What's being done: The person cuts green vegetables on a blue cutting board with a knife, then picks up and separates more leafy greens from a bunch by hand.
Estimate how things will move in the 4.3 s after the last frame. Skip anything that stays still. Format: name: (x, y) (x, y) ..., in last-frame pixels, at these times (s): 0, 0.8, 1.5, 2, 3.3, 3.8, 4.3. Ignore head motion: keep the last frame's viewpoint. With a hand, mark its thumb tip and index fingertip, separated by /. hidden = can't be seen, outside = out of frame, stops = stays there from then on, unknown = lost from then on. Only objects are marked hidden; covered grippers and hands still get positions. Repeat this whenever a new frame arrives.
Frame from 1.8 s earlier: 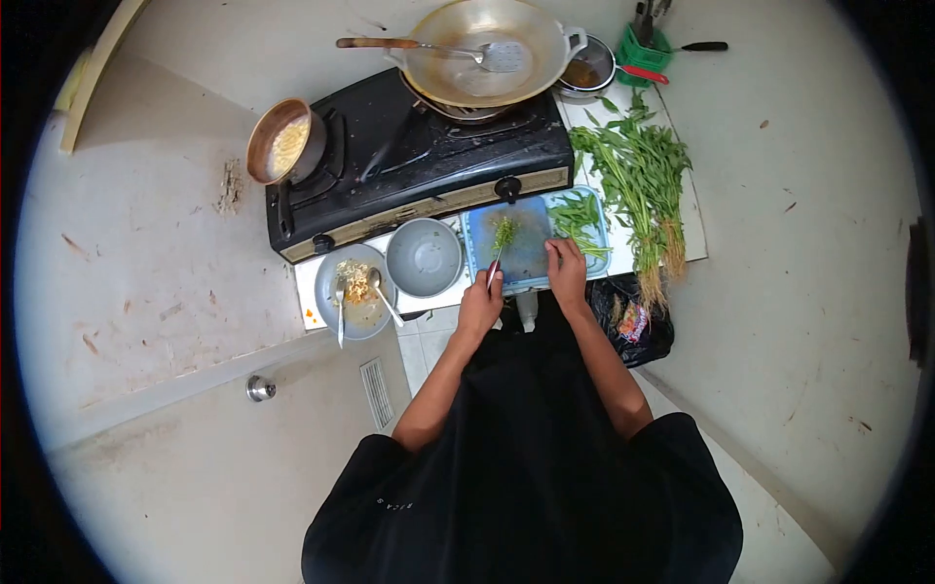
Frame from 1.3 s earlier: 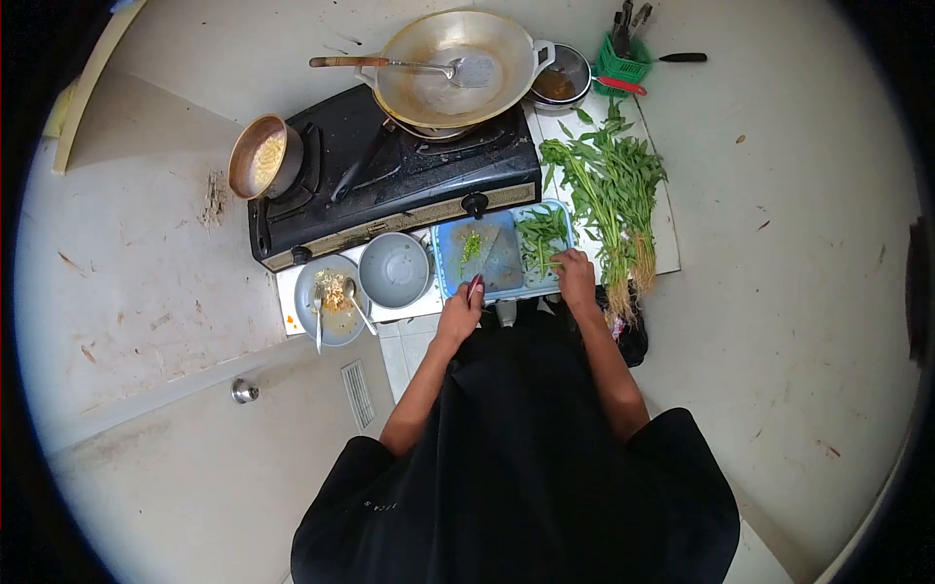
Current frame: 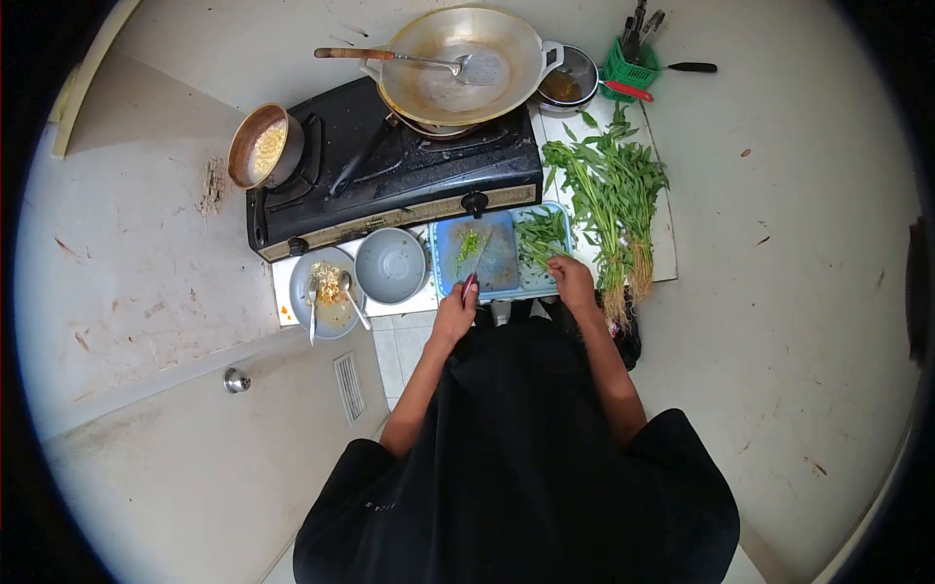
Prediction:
kitchen knife with red handle: (478, 260) (469, 264) (470, 262) (467, 265) (456, 266) (466, 267) (466, 265)
small bunch of green stems: (544, 254) (538, 250) (502, 251) (504, 249) (490, 249) stops
left hand: (473, 282)/(467, 289) (467, 284)/(461, 290) (466, 284)/(459, 293) (465, 287)/(459, 297) (450, 285)/(442, 289) (463, 291)/(457, 295) (463, 289)/(456, 293)
right hand: (551, 267)/(550, 255) (555, 267)/(549, 256) (503, 256)/(506, 245) (505, 253)/(510, 244) (497, 250)/(488, 243) (495, 257)/(487, 248) (496, 258)/(487, 246)

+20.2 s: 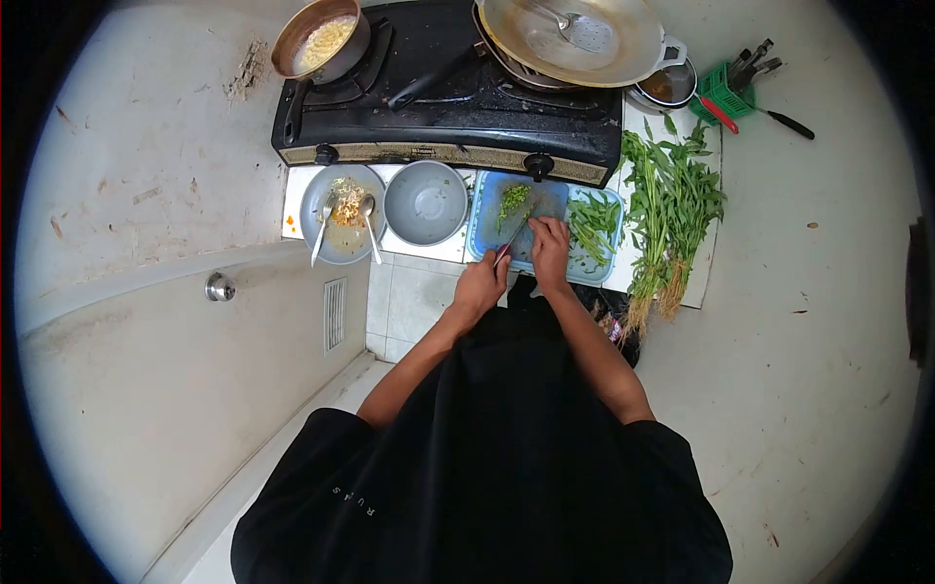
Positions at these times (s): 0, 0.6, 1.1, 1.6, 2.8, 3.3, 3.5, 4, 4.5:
left hand: (506, 256)/(492, 258) (501, 262)/(487, 264) (507, 253)/(495, 256) (518, 241)/(507, 239) (516, 246)/(504, 246) (507, 248)/(496, 250) (508, 254)/(496, 255) (518, 244)/(506, 245) (505, 255)/(491, 256)

